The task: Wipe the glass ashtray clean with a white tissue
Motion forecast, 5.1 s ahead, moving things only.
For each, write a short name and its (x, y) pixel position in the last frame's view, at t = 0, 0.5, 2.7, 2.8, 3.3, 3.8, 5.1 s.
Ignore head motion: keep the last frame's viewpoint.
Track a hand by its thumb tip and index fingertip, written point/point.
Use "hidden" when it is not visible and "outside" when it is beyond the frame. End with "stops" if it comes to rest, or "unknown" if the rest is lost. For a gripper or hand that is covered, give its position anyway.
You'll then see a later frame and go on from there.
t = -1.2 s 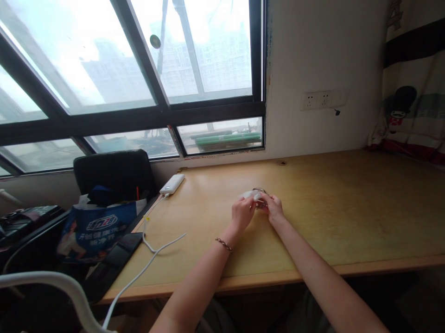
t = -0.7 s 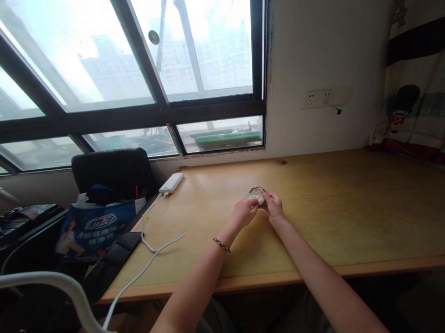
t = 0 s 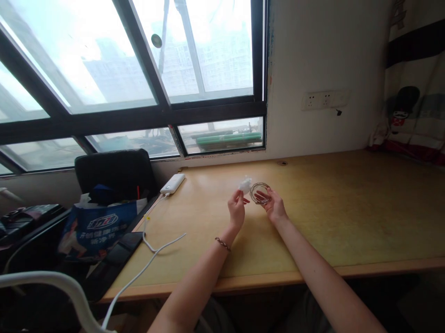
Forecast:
glass ashtray: (260, 193) (260, 191) (272, 204) (269, 202) (264, 201) (262, 206) (275, 197)
white tissue: (245, 186) (248, 191) (269, 193) (265, 190) (251, 190) (255, 189) (260, 195)
left hand: (245, 193)/(247, 190) (261, 201)/(257, 195) (271, 212)/(276, 199) (268, 208)/(271, 195) (253, 195)/(256, 194) (258, 198)/(259, 193) (262, 206)/(268, 201)
right hand: (269, 189)/(265, 187) (271, 188)/(267, 189) (273, 194)/(270, 196) (270, 195)/(268, 196) (271, 193)/(274, 200) (267, 196)/(265, 199) (280, 195)/(279, 191)

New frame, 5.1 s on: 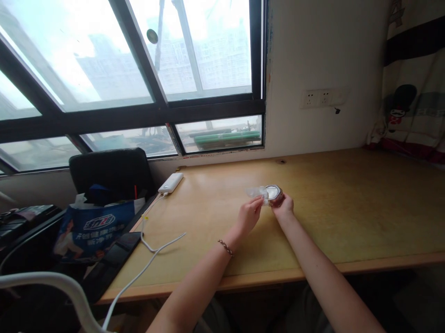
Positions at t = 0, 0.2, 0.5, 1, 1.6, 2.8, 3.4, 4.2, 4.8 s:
glass ashtray: (274, 195) (272, 196) (273, 196) (262, 204) (263, 199) (272, 198) (267, 203) (270, 196) (266, 198)
white tissue: (259, 193) (258, 192) (262, 194) (256, 190) (242, 195) (263, 194) (260, 189) (264, 197) (262, 200)
left hand: (262, 205)/(267, 200) (261, 204)/(266, 199) (264, 207)/(270, 201) (259, 201)/(263, 197) (255, 199)/(258, 199) (261, 209)/(270, 202) (261, 205)/(269, 197) (265, 208)/(268, 204) (265, 208)/(266, 205)
right hand: (279, 193)/(278, 189) (276, 192)/(274, 190) (276, 192)/(275, 192) (263, 195)/(262, 197) (270, 193)/(268, 192) (275, 192)/(274, 191) (267, 195)/(265, 195) (278, 193)/(277, 192) (274, 194)/(276, 195)

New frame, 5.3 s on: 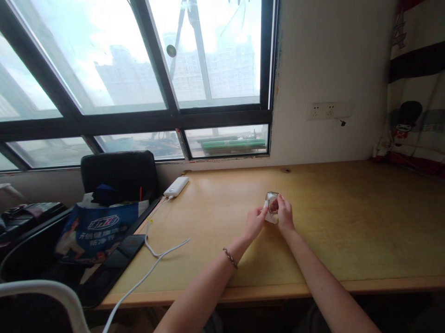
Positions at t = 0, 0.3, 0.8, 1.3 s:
glass ashtray: (273, 203) (263, 200) (263, 201) (311, 183)
white tissue: (268, 211) (258, 205) (258, 211) (267, 211)
left hand: (268, 207)/(272, 213) (255, 200)/(264, 202) (254, 201)/(263, 203) (264, 209)/(265, 208)
right hand: (278, 197)/(275, 204) (261, 209)/(259, 205) (261, 208)/(258, 202) (305, 189)/(305, 189)

